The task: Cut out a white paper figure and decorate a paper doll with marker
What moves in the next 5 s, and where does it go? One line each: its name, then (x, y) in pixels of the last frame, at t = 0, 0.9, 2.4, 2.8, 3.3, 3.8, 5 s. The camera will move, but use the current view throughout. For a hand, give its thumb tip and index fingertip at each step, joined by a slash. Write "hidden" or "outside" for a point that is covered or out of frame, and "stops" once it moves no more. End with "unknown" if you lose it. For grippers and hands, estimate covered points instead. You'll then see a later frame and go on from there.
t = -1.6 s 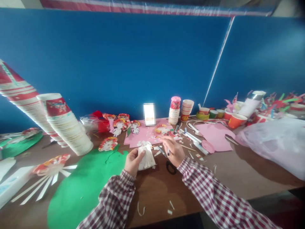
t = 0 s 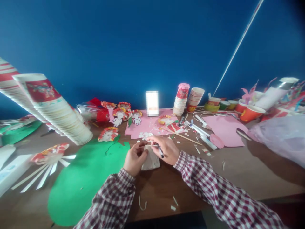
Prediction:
white paper piece with figure outline: (151, 158) (148, 166) stops
black and clear marker pen: (159, 149) (154, 158) (160, 152) (161, 151) (161, 148) (160, 148) (160, 151)
left hand: (149, 151)/(148, 144) (142, 170)/(149, 167) (141, 172)/(151, 168) (142, 172)/(151, 167) (141, 163)/(152, 167) (139, 165)/(151, 168) (139, 170)/(151, 167)
right hand: (153, 147)/(145, 139) (148, 155)/(141, 149) (156, 154)/(152, 155) (156, 155)/(153, 155) (157, 156)/(153, 155) (157, 155)/(153, 155) (156, 154)/(151, 154)

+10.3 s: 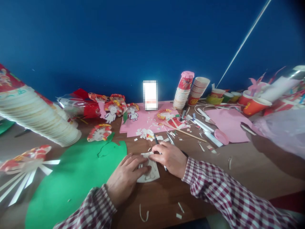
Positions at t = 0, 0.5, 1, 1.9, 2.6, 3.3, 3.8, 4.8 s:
left hand: (140, 171)/(150, 169) (140, 172)/(150, 168) (140, 171)/(150, 168) (140, 172)/(149, 168) (139, 172)/(149, 168) (139, 172)/(150, 168) (142, 171)/(150, 169) (150, 171)/(150, 170)

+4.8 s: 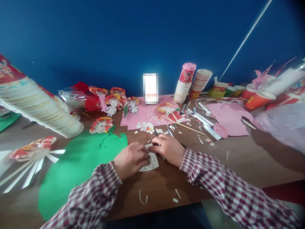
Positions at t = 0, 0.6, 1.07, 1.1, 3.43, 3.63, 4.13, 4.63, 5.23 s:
black and clear marker pen: (160, 146) (160, 145) (159, 146) (159, 146) (168, 171) (161, 144) (165, 127) (163, 130) (174, 128)
right hand: (154, 149)/(149, 149) (153, 149)/(149, 149) (154, 149)/(148, 149) (154, 149)/(148, 149) (162, 163)/(150, 151) (158, 141)/(147, 134) (162, 128)/(161, 129) (160, 130)/(160, 131) (177, 125)/(178, 126)

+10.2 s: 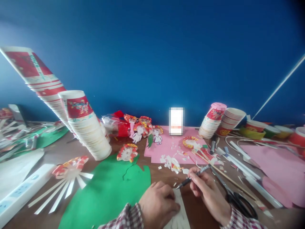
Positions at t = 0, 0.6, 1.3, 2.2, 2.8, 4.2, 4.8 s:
black and clear marker pen: (193, 176) (192, 178) (191, 178) (191, 177) (194, 177) (200, 177) (203, 187)
left hand: (178, 211)/(179, 210) (178, 211)/(180, 210) (178, 211)/(179, 210) (178, 216)/(179, 208) (178, 215)/(179, 209) (170, 213)/(173, 188) (169, 203)/(168, 183)
right hand: (191, 173)/(190, 177) (189, 174)/(189, 178) (189, 174)/(189, 178) (189, 174)/(189, 177) (191, 174)/(190, 176) (201, 174)/(195, 175) (205, 187)/(194, 182)

